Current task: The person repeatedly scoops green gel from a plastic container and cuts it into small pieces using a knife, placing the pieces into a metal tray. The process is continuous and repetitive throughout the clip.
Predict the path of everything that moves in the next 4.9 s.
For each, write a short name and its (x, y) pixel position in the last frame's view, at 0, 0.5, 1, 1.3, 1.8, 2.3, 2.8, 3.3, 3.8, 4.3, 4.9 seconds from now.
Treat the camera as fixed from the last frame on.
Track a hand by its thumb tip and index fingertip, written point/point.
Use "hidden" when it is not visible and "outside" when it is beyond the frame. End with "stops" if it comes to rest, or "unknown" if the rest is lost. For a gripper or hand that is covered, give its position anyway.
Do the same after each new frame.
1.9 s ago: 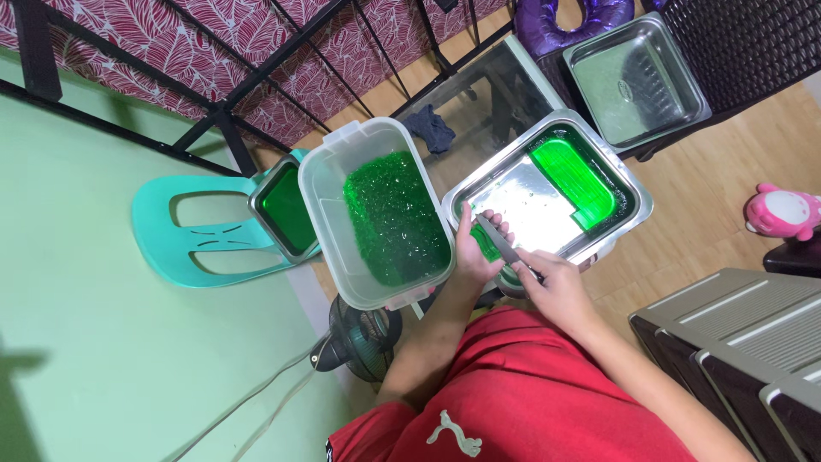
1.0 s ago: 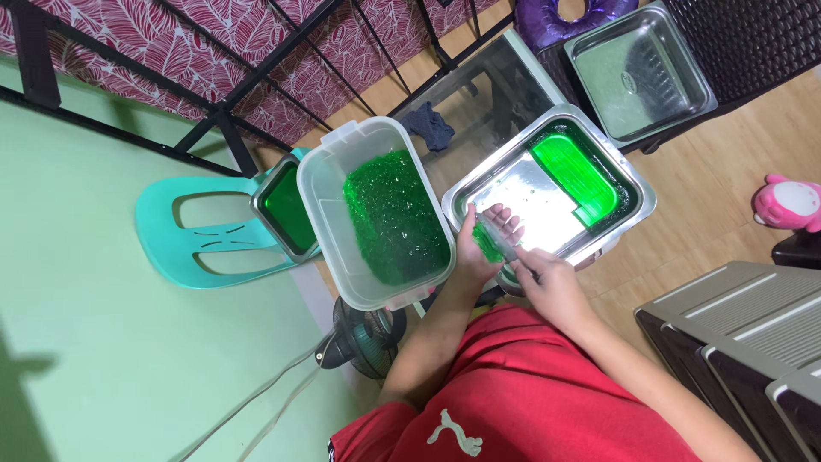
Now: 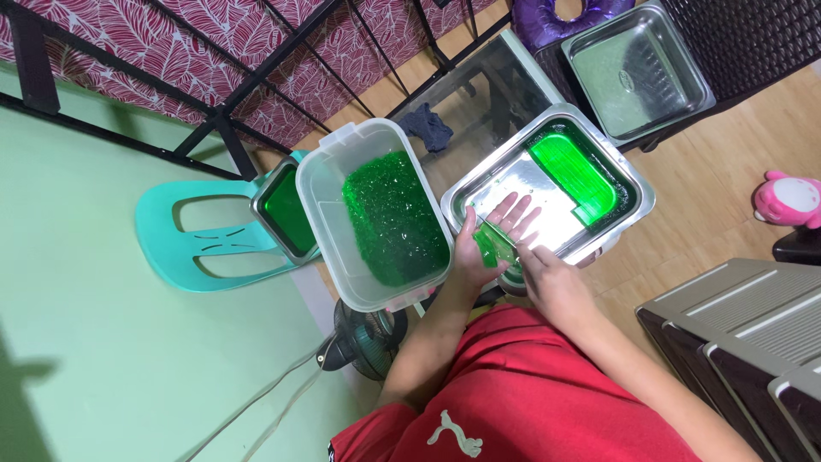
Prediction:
small kitchen knife: (513, 246) (519, 248) (516, 262) (516, 255) (503, 257) (538, 226) (531, 220) (530, 234) (502, 232) (463, 228) (449, 230)
piece of green gel: (491, 245) (493, 244) (487, 244) (489, 239) (492, 236) (504, 253) (507, 256) (503, 256) (473, 241) (437, 239) (420, 243)
left hand: (467, 204)/(517, 194) (471, 207)/(506, 190) (444, 203)/(509, 185) (444, 204)/(501, 179) (439, 207)/(496, 181) (496, 218)/(535, 201) (503, 222)/(538, 207) (496, 220)/(538, 203) (461, 210)/(499, 186) (422, 213)/(452, 185) (401, 216)/(426, 184)
right hand: (524, 270)/(520, 246) (530, 268)/(523, 247) (535, 289)/(527, 265) (533, 285)/(526, 262) (513, 283)/(505, 255) (572, 237)/(539, 217) (559, 234)/(531, 216) (562, 245)/(531, 227) (540, 237)/(506, 225) (496, 230)/(460, 227) (480, 228)/(446, 230)

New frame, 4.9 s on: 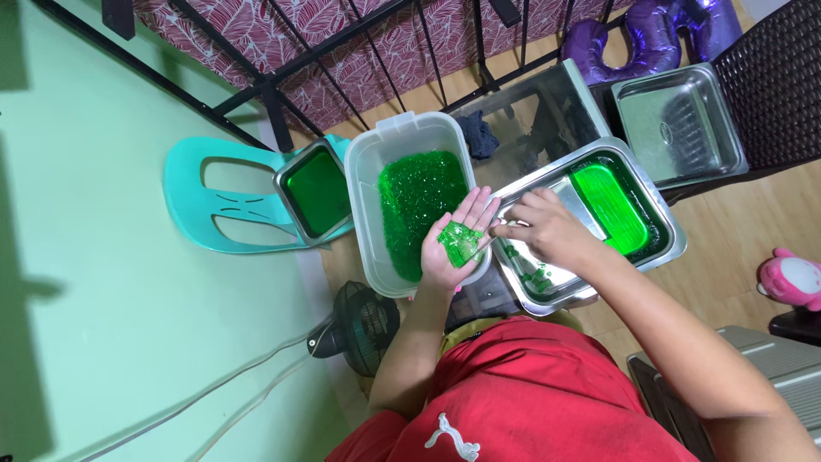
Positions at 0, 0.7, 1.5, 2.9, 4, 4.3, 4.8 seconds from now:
small kitchen knife: (494, 235) (507, 230) (682, 272) (569, 258) (543, 256) (543, 255) (540, 262)
left hand: (449, 213)/(479, 188) (440, 213)/(445, 199) (594, 266)/(608, 251) (518, 206)/(528, 222) (497, 211)/(521, 233) (495, 212)/(520, 231) (494, 215)/(527, 235)
right hand: (525, 240)/(493, 234) (534, 237)/(515, 224) (687, 286)/(690, 277) (578, 283)/(578, 260) (547, 293)/(545, 250) (548, 291)/(547, 249) (548, 302)/(541, 257)

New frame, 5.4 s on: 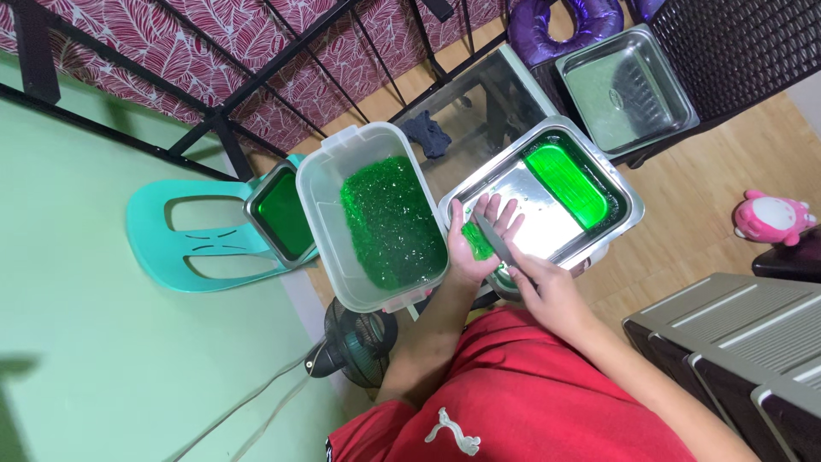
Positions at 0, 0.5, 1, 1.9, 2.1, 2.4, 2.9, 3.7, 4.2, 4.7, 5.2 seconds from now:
small kitchen knife: (502, 249) (501, 253) (514, 239) (509, 253) (511, 246) (490, 254) (493, 240) (497, 238) (523, 219) (522, 225) (519, 239)
left hand: (452, 201)/(483, 200) (469, 203)/(492, 210) (463, 205)/(498, 197) (453, 200)/(475, 186) (434, 203)/(472, 174) (420, 210)/(465, 169) (428, 206)/(468, 168) (436, 208)/(477, 178) (482, 208)/(511, 186) (479, 209)/(509, 188) (469, 211)/(505, 189)
right hand: (512, 271)/(505, 238) (508, 273)/(502, 243) (522, 261)/(520, 231) (528, 289)/(516, 257) (531, 283)/(522, 251) (509, 290)/(497, 252) (507, 275)/(498, 233) (513, 275)/(500, 231) (565, 233)/(531, 212) (561, 238)/(527, 218) (550, 258)/(527, 232)

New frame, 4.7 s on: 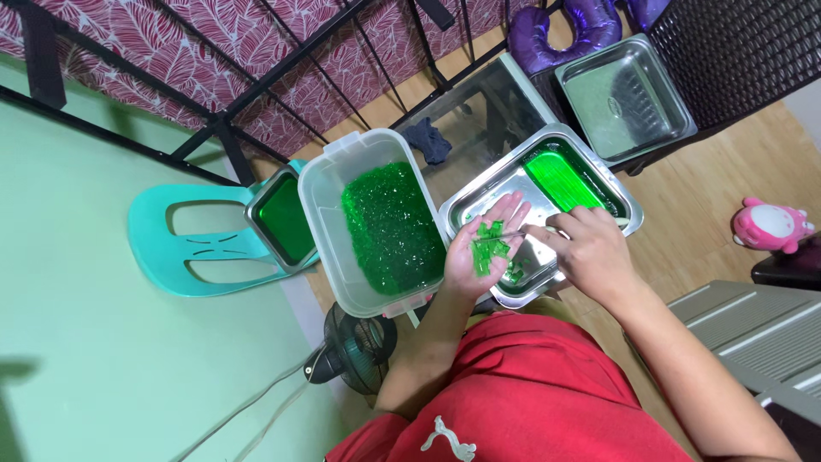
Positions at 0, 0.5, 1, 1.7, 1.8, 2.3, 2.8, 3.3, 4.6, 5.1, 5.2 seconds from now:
small kitchen knife: (522, 232) (519, 246) (493, 251) (442, 252) (443, 250) (533, 226) (625, 235) (638, 238) (532, 248) (516, 252) (515, 253)
piece of green gel: (489, 248) (482, 250) (470, 255) (411, 246) (403, 244) hidden hidden hidden hidden hidden hidden
left hand: (479, 216)/(509, 195) (469, 218)/(505, 197) (444, 220)/(487, 196) (363, 227)/(399, 193) (369, 219)/(390, 198) (387, 230)/(382, 204) (408, 207)/(387, 188) (518, 177)/(523, 164) (501, 222)/(514, 207) (488, 227)/(501, 217) (486, 227)/(499, 217)
right hand: (560, 246)/(527, 226) (549, 266)/(527, 240) (528, 259)/(495, 246) (470, 256)/(445, 249) (480, 256)/(448, 245) (556, 237)/(541, 224) (636, 245)/(635, 233) (654, 254)/(651, 237) (538, 285)/(533, 248) (522, 290)/(518, 254) (521, 292)/(515, 253)

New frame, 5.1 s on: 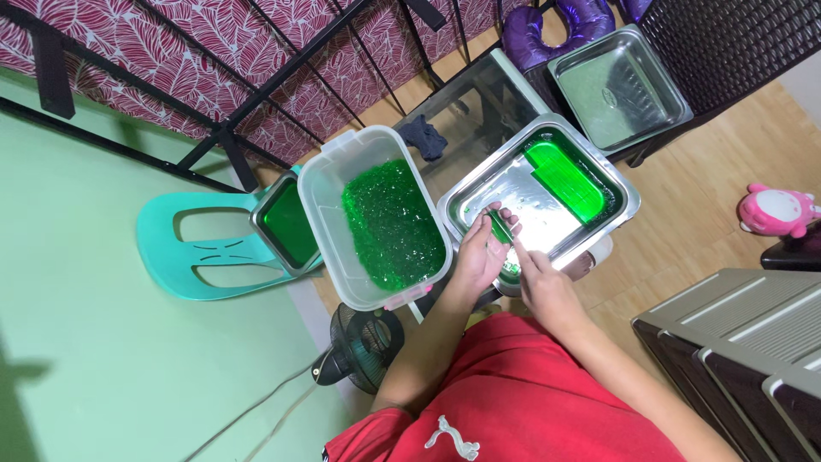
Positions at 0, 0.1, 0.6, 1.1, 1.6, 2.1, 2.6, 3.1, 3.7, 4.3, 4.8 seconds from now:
small kitchen knife: (513, 239) (512, 239) (507, 245) (501, 245) (508, 246) (516, 247) (518, 245) (506, 245) (499, 248) (513, 236) (514, 230)
piece of green gel: (499, 227) (498, 228) (496, 227) (481, 232) (482, 233) (488, 232) (491, 232) (489, 229) (490, 228) (487, 228) (497, 243)
left hand: (486, 216)/(498, 205) (484, 216)/(497, 206) (479, 215)/(495, 203) (461, 210)/(478, 209) (476, 219)/(486, 201) (484, 223)/(494, 196) (473, 216)/(492, 198) (455, 213)/(489, 192) (442, 214)/(488, 195) (442, 213)/(489, 193) (449, 210)/(512, 207)
right hand: (521, 276)/(515, 240) (520, 278)/(513, 240) (517, 283)/(510, 243) (517, 279)/(511, 249) (521, 278)/(517, 248) (530, 279)/(525, 251) (532, 281)/(525, 248) (518, 284)/(510, 247) (514, 285)/(503, 244) (529, 274)/(517, 235) (561, 244)/(532, 223)

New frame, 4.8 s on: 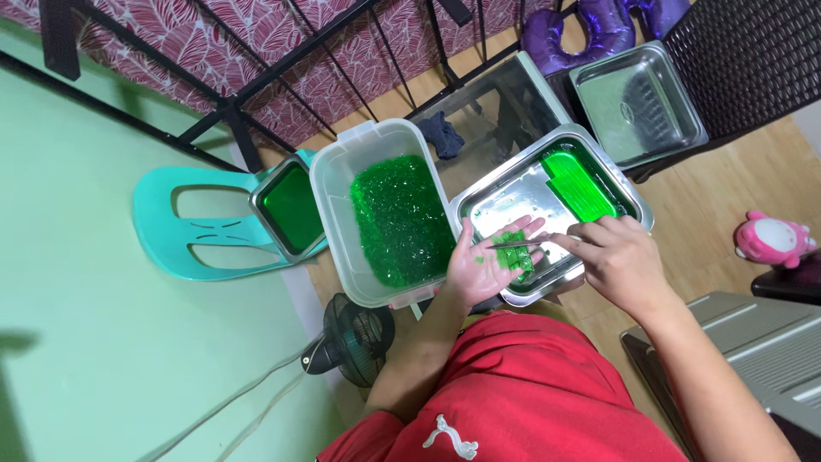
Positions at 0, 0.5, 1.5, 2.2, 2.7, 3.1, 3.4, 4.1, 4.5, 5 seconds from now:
small kitchen knife: (532, 241) (492, 231) (425, 235) (436, 236) (539, 211) (645, 240) (628, 255) (569, 245) (528, 253) (511, 257)
piece of green gel: (512, 252) (467, 240) (402, 245) (401, 243) hidden hidden hidden hidden hidden hidden
piece of green gel: hidden hidden hidden hidden hidden hidden hidden (525, 233) (502, 241) (492, 248)
left hand: (466, 214)/(530, 217) (419, 216)/(478, 208) (352, 235)/(405, 211) (387, 228)/(409, 210) (465, 219)/(472, 208) (556, 209)/(568, 190) (546, 217)/(554, 210) (513, 204)/(540, 212) (480, 216)/(505, 224) (468, 220)/(493, 232)
right hand: (578, 259)/(552, 235) (534, 237)/(501, 226) (464, 239)/(429, 229) (467, 239)/(436, 231) (555, 226)/(548, 209) (656, 262)/(659, 248) (637, 271)/(636, 257) (577, 268)/(577, 249) (536, 287)/(530, 253) (523, 293)/(517, 260)

